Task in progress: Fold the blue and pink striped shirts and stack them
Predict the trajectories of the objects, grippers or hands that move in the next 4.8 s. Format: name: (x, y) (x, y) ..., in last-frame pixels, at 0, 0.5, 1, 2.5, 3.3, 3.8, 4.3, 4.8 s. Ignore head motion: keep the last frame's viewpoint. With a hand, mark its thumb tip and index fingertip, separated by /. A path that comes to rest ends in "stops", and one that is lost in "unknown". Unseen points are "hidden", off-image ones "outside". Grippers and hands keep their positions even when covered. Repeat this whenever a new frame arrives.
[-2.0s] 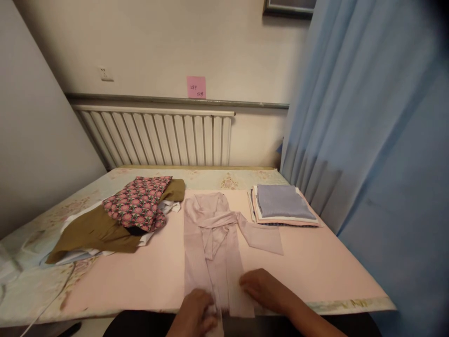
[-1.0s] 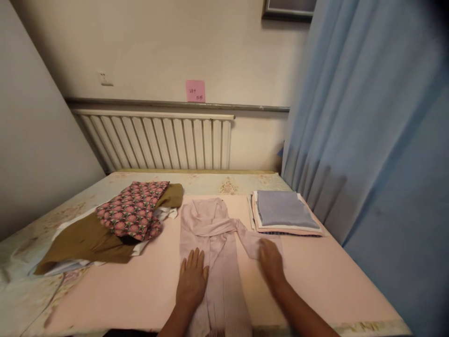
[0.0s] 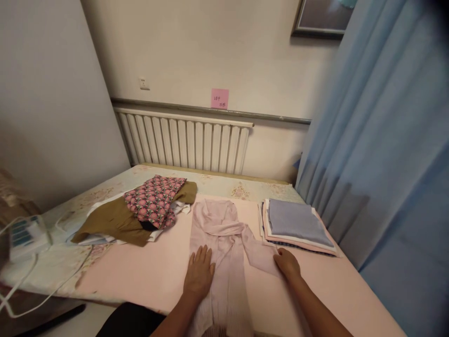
left hand: (211, 263)/(212, 250) (211, 263)/(212, 250) (211, 263)/(212, 250) (212, 263)/(212, 250) (206, 232)/(206, 231) (202, 231)/(204, 232) (214, 224)/(215, 223) (224, 231)/(222, 221)
right hand: (279, 257)/(277, 258) (281, 231)/(279, 229) (287, 205)/(287, 195) (270, 268)/(265, 257) stops

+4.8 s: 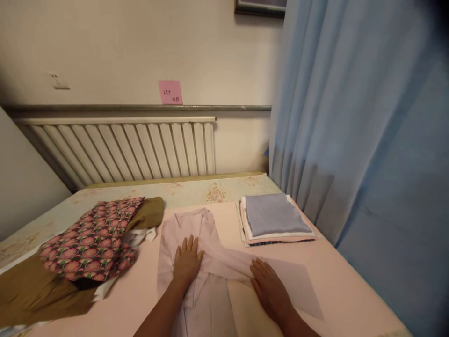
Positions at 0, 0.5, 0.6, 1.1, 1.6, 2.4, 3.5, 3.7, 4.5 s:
left hand: (200, 250)/(197, 238) (213, 264)/(211, 248) (213, 267)/(212, 251) (198, 285)/(197, 266) (181, 309)/(177, 288) stops

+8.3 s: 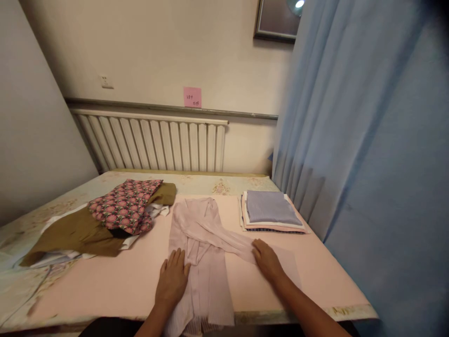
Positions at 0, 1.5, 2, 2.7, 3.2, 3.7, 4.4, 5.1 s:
pale pink striped shirt: (199, 253) (191, 258) (193, 257) (191, 247) (198, 244) (201, 247) (198, 255) (198, 255)
left hand: (187, 264)/(184, 252) (181, 268)/(184, 254) (181, 265)/(183, 251) (176, 272)/(185, 258) (183, 276)/(188, 263) (182, 272)/(187, 260) (184, 278)/(187, 262) (158, 324)/(159, 312)
right hand: (256, 249)/(252, 243) (193, 313)/(191, 315) (194, 334)/(194, 330) (201, 209)/(197, 211) (193, 203)/(191, 200) (186, 217)/(189, 211) (198, 293)/(196, 269) (238, 311)/(227, 294)

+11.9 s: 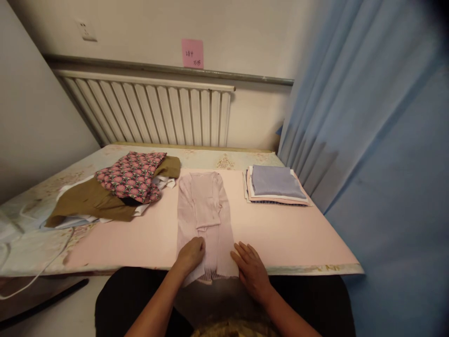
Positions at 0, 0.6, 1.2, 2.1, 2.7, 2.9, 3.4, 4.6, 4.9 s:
pale pink striped shirt: (203, 222) (203, 222) (203, 222) (203, 222) (203, 222) (203, 222) (203, 222) (204, 244) (203, 219)
left hand: (201, 247)/(203, 251) (201, 246)/(203, 250) (201, 246)/(202, 251) (201, 245)/(202, 251) (201, 245)/(203, 250) (202, 245)/(203, 251) (165, 275)/(185, 252) (189, 291)/(198, 279) (188, 231)/(195, 234)
right hand: (246, 268)/(231, 254) (245, 268)/(231, 254) (246, 268)/(231, 254) (246, 269)/(231, 254) (246, 268)/(231, 253) (246, 270)/(230, 254) (241, 256)/(227, 246) (238, 266)/(228, 266) (224, 227)/(224, 232)

